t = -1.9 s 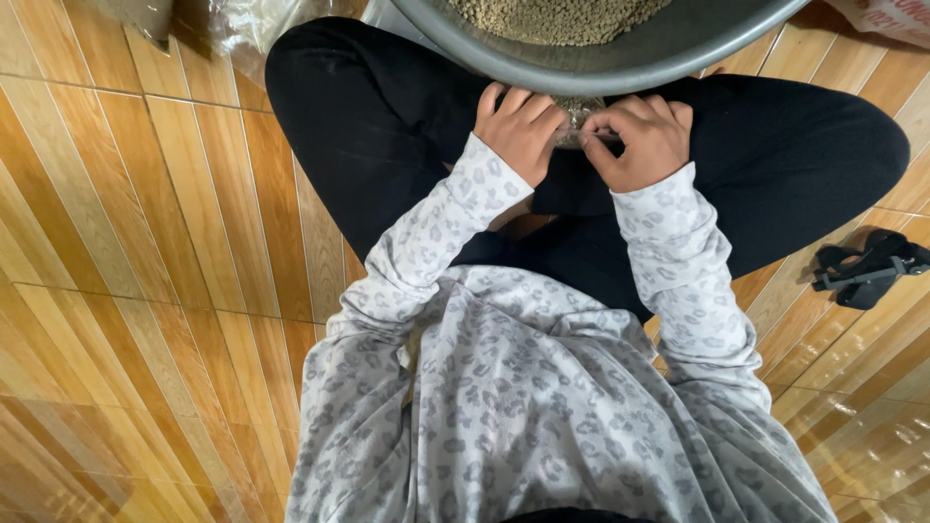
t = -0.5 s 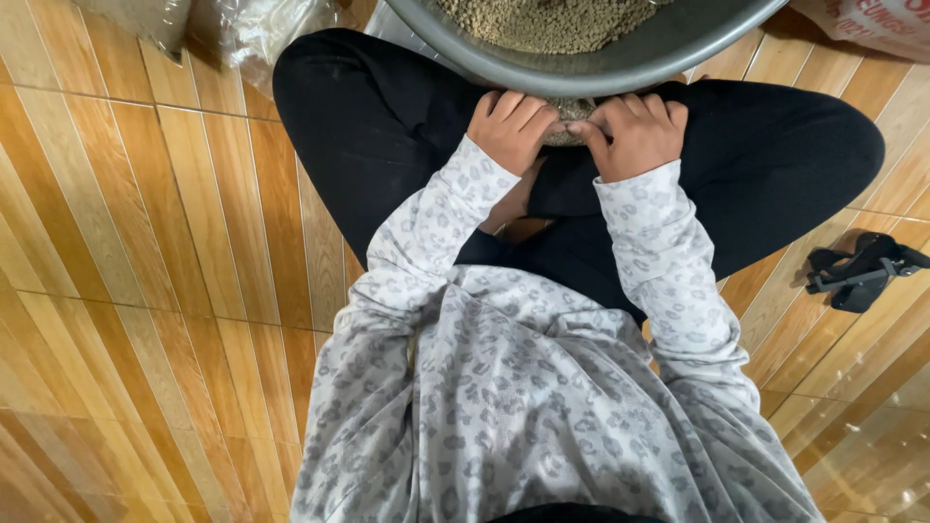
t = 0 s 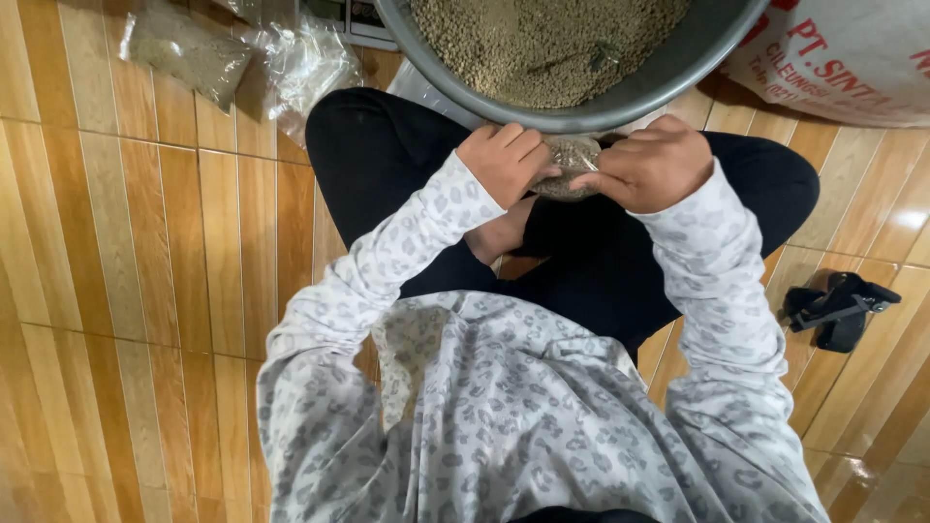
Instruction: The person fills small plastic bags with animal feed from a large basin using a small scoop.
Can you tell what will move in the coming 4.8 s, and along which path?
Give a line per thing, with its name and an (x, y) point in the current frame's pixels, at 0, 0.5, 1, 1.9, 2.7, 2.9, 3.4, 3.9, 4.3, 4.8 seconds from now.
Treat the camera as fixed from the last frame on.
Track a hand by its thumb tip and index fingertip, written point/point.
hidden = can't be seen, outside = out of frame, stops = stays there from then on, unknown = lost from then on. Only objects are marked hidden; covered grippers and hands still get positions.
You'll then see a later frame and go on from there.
zip bag filled with feed pellets: (567, 167) (653, 109) (574, 58) (578, 63) (584, 73) (582, 76) (597, 99) (616, 102) (620, 109) (618, 114)
left hand: (568, 163)/(535, 157) (713, 39)/(604, 102) (565, 42)/outside (588, 103)/(547, 13) (566, 108)/(533, 33) (562, 109)/(530, 35) (591, 92)/(593, 57) (630, 54)/(636, 51) (631, 52)/(643, 61) (635, 69)/(639, 68)
right hand: (572, 177)/(626, 181) (690, 186)/(632, 69) (569, 101)/(584, 35) (581, 96)/(602, 33) (663, 55)/(622, 20) (630, 73)/(629, 5) (670, 64)/(672, 55) (680, 66)/(665, 69) (659, 89)/(655, 78) (649, 89)/(646, 91)

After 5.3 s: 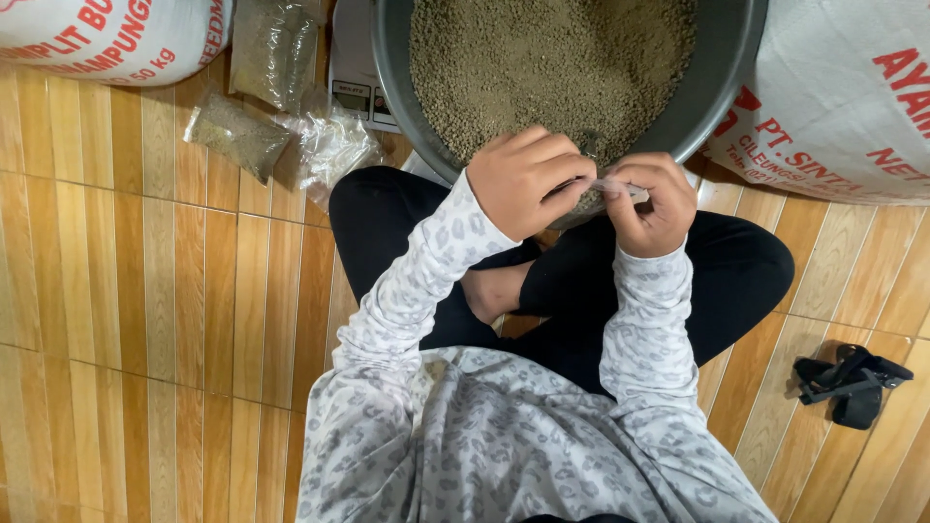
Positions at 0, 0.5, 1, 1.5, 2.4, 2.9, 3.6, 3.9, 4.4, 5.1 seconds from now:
zip bag filled with feed pellets: (584, 205) (590, 195) (587, 195) (578, 196) (559, 193) (567, 193) (582, 160) (557, 134) (569, 125) (565, 106)
left hand: (589, 178)/(591, 176) (589, 176)/(578, 181) (584, 174)/(580, 177) (582, 166)/(569, 173) (526, 180)/(487, 169) (537, 172)/(511, 167) (585, 161)/(566, 109) (546, 126)/(524, 95) (562, 164)/(550, 127) (548, 177)/(535, 135)
right hand: (607, 182)/(610, 180) (597, 181)/(604, 182) (603, 173)/(600, 179) (603, 178)/(607, 182) (619, 170)/(622, 173) (563, 216)/(576, 139) (600, 165)/(630, 113) (530, 200)/(559, 140) (562, 172)/(576, 135) (549, 184)/(571, 135)

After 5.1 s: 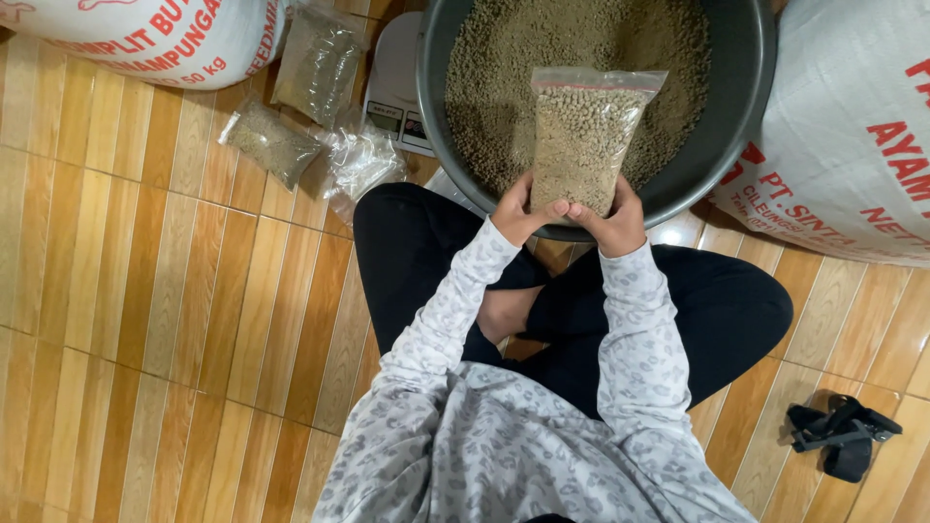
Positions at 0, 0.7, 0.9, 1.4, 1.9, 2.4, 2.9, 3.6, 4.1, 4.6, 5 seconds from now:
zip bag filled with feed pellets: (586, 142) (582, 142) (587, 142) (594, 139) (609, 130) (609, 129) (623, 122) (665, 113) (646, 120) (624, 118) (625, 116)
left hand: (565, 205)/(554, 166) (551, 189)/(555, 180) (551, 191)/(555, 186) (529, 180)/(539, 221) (572, 213)/(531, 232) (546, 203)/(519, 226) (554, 188)/(536, 223) (423, 169)/(411, 148) (426, 158)/(414, 149) (375, 127)/(382, 118) (365, 149)/(375, 141)
right hand: (565, 211)/(589, 169) (605, 201)/(595, 171) (606, 199)/(597, 167) (618, 194)/(602, 163) (637, 185)/(617, 158) (632, 184)/(617, 155) (619, 187)/(627, 152) (658, 161)/(672, 146) (647, 177)/(665, 149) (627, 175)/(632, 156) (622, 173)/(638, 148)

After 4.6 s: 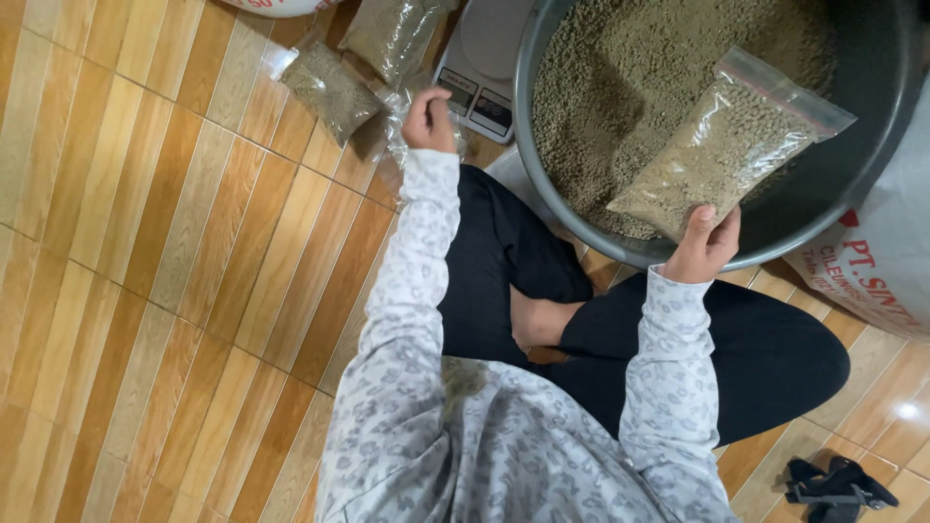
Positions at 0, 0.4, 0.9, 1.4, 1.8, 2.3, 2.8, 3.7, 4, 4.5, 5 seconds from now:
zip bag filled with feed pellets: (724, 151) (723, 148) (713, 153) (554, 202) (452, 71) (491, 16) (488, 38) stops
clear plastic zip bag: hidden hidden hidden hidden hidden hidden hidden (418, 125) (426, 122) (431, 161) (564, 268)
left hand: (442, 103)/(453, 95) (429, 125)/(442, 119) (491, 165)/(490, 151) (559, 254)/(550, 241) (480, 110)/(457, 119) (476, 45)/(458, 48) (418, 89)/(405, 81) (414, 144)/(389, 145) (404, 141)/(403, 145) (423, 187)/(403, 199) (552, 246)/(562, 242)
right hand: (707, 211)/(714, 190) (699, 205)/(721, 183) (699, 208)/(710, 182) (619, 234)/(599, 219) (621, 222)/(611, 205) (630, 225)/(623, 208) (648, 222)/(638, 204) (645, 222)/(636, 205) (641, 225)/(632, 208) (632, 232)/(624, 211) (611, 245)/(601, 247)

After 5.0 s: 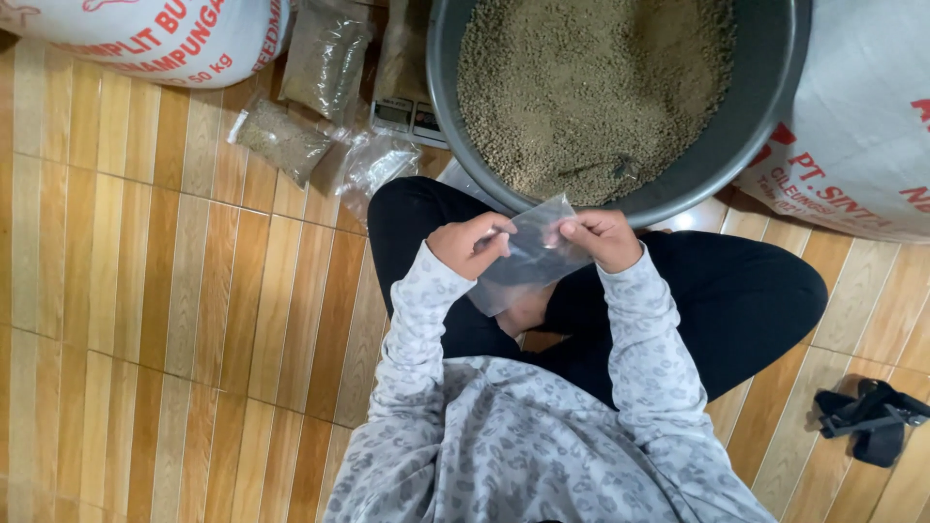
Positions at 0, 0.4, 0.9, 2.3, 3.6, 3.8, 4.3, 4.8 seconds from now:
clear plastic zip bag: (523, 256) (546, 234) (537, 206) (562, 202) (533, 163) (562, 175) (550, 182) (554, 127)
metal spoon: (596, 167) (596, 167) (596, 167) (596, 167) (658, 152) (666, 139) (596, 150) (640, 119)
left hand: (500, 237)/(511, 231) (479, 236)/(480, 231) (512, 186)/(499, 203) (563, 209)/(578, 181) (511, 141)/(514, 133) (554, 158)/(553, 146) (527, 156)/(529, 173) (540, 109)/(536, 102)
right hand: (566, 223)/(558, 228) (608, 194)/(614, 204) (614, 201)/(622, 181) (603, 200)/(599, 194) (700, 154)/(700, 166) (699, 145)/(699, 163) (618, 145)/(605, 147) (675, 122)/(663, 118)

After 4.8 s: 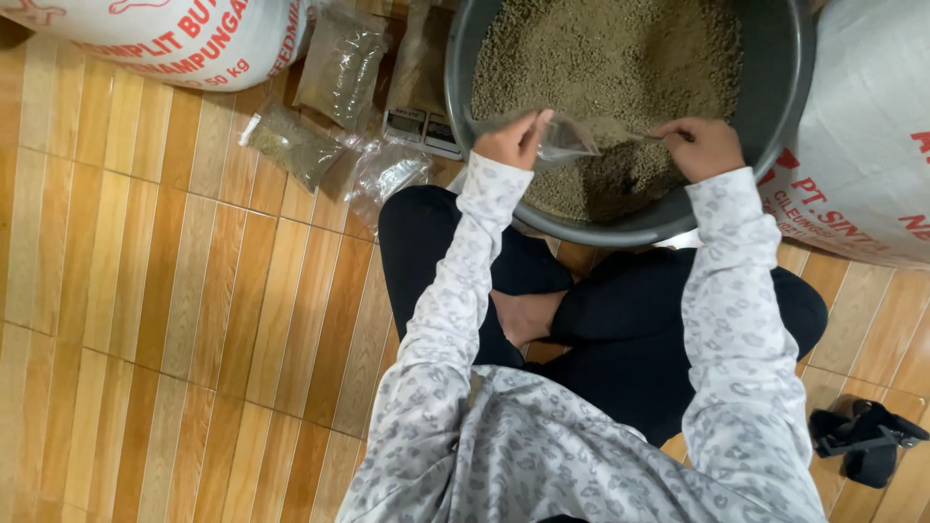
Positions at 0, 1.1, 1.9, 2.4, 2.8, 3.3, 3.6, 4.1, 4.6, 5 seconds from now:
clear plastic zip bag: (559, 139) (595, 102) (603, 140) (615, 142) (622, 160) (614, 140) (574, 116) (588, 128) (598, 135) (608, 147)
metal spoon: (639, 135) (686, 77) (610, 178) (667, 189) (672, 169) (687, 130) (720, 126) (612, 184) (647, 184) (669, 151)
left hand: (547, 122)/(543, 116) (571, 79)/(573, 74) (586, 123)/(593, 108) (588, 130)/(594, 115) (597, 143)/(601, 130) (587, 130)/(593, 111) (536, 102)/(535, 86) (557, 102)/(560, 93) (571, 113)/(575, 103) (582, 131)/(589, 114)
right hand: (673, 138)/(661, 134) (737, 125)/(715, 102) (622, 171)/(632, 187) (717, 189)/(693, 182) (727, 180)/(708, 170) (748, 141)/(733, 123) (762, 142)/(747, 126) (631, 179)/(609, 178) (703, 179)/(680, 178) (719, 166)/(701, 156)

